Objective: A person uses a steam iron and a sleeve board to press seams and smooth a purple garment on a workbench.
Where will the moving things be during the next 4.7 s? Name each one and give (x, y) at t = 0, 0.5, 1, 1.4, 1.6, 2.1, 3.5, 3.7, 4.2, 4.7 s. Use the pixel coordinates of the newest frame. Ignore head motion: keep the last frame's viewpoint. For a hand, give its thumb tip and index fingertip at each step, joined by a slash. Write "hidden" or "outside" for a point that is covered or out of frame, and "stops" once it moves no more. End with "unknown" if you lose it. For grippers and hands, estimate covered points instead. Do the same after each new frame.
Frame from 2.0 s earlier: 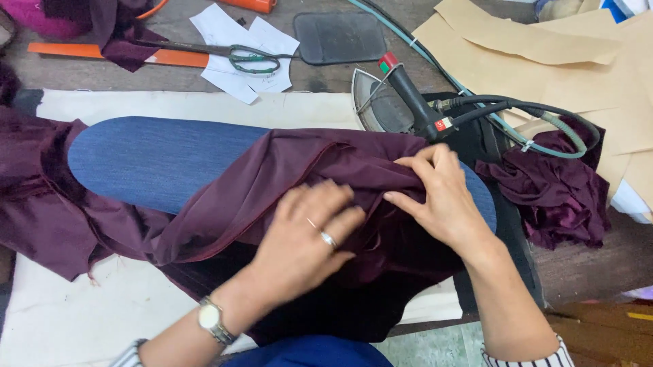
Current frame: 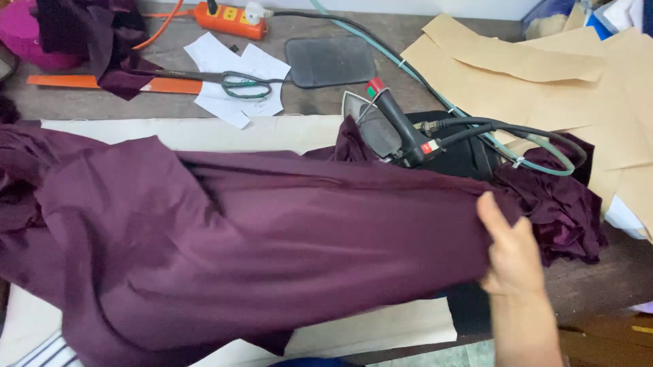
purple garment: (265, 240) (256, 228) (245, 247) (254, 248) (252, 251) (255, 250) (248, 239) stops
right hand: (482, 194)/(476, 192) (509, 206)/(500, 196) (484, 188)/(472, 213) (451, 202)/(456, 203) (479, 195)/(483, 194) (485, 199)/(483, 196) (481, 239)/(473, 259) (489, 201)/(474, 213) (458, 197)/(465, 199) (464, 198)/(466, 197)

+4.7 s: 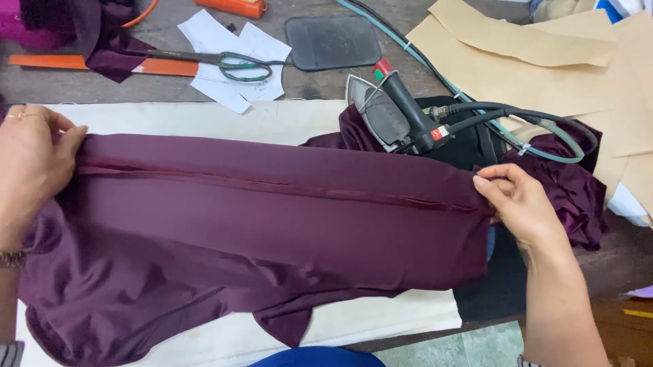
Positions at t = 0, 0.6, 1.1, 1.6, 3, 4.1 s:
purple garment: (255, 224) (246, 223) (227, 234) stops
steam iron: (392, 109) (392, 109) (392, 109) (392, 109) (395, 100) (555, 255)
left hand: (84, 128)/(70, 134) (193, 229)/(206, 205) (259, 204)/(262, 172) (391, 243)/(393, 201) (430, 234)/(434, 209) (428, 246)/(430, 216)
right hand: (477, 180)/(478, 179) (479, 262)/(489, 255) (451, 214)/(460, 180) (444, 241)/(451, 206) (398, 86)/(396, 94) (579, 232)/(618, 263)

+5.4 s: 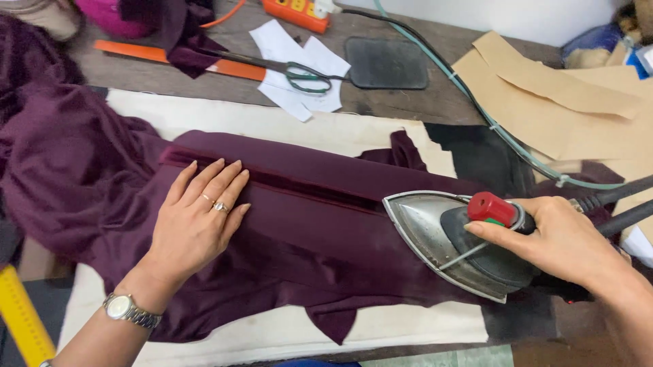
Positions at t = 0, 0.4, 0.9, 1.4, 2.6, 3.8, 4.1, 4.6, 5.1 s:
purple garment: (255, 229) (255, 229) (255, 229) (255, 229) (255, 229) (255, 229) (255, 229) (255, 229) (293, 223)
steam iron: (467, 245) (383, 213) (245, 180) (157, 176) (561, 274) (455, 117) (448, 108) stops
brown wooden clapper block: (46, 260) (46, 260) (46, 260) (39, 251) (145, 188) (323, 114) (278, 113) (277, 120) (272, 116)
left hand: (246, 202)/(247, 171) (197, 179)/(188, 150) (140, 192)/(144, 171) (68, 255)/(34, 231) (179, 263)/(134, 213) (316, 132)/(313, 99) (266, 125)/(263, 96) (273, 119)/(267, 103) (154, 166)/(161, 189)
right hand: (469, 225)/(486, 241) (380, 195)/(428, 214) (228, 163)/(284, 168) (135, 153)/(216, 148) (562, 246)/(591, 267) (452, 93)/(458, 101) (469, 104)/(465, 95) (539, 253)/(527, 247) (533, 241)/(538, 242)

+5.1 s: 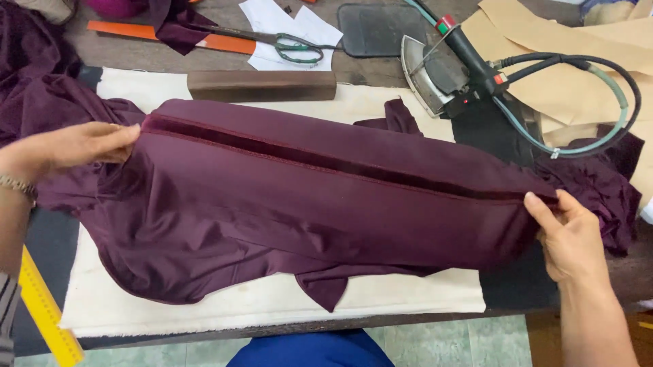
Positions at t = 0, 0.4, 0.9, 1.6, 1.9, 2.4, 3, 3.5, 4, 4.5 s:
purple garment: (296, 199) (299, 197) (290, 171) (294, 197) (290, 191) (302, 195) (300, 189) (305, 177) (303, 189) (313, 187)
left hand: (142, 131)/(152, 156) (144, 120)/(150, 124) (58, 26)/(65, 37) (174, 79)/(172, 83) (141, 112)/(153, 123) (151, 105)/(154, 118) (177, 96)/(172, 109) (109, 53)/(103, 64) (157, 84)/(154, 97) (158, 98)/(156, 100)
right hand: (529, 197)/(534, 198) (550, 191)/(552, 198) outside/(630, 155) (544, 154)/(532, 165) (524, 208)/(522, 214) (579, 203)/(589, 216) (528, 164)/(527, 173) (627, 120)/(618, 141) (534, 151)/(520, 162) (545, 178)/(542, 192)

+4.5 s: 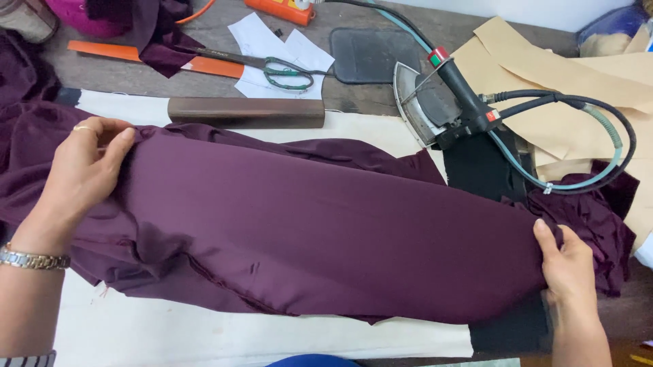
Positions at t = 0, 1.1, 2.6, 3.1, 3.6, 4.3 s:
purple garment: (296, 224) (286, 209) (227, 226) (234, 249) (250, 218) (250, 216)
steam iron: (439, 102) (440, 101) (335, 226) (140, 200) (378, 270) (434, 291)
left hand: (131, 133)/(131, 133) (214, 138)/(209, 136) (132, 178)/(133, 190) (135, 172)/(141, 177) (129, 175)/(135, 173) (127, 170)/(128, 164)
right hand: (538, 222)/(535, 236) (436, 61)/(440, 82) (353, 186)/(400, 204) (87, 172)/(177, 149) (377, 231)/(439, 241) (435, 255)/(468, 281)

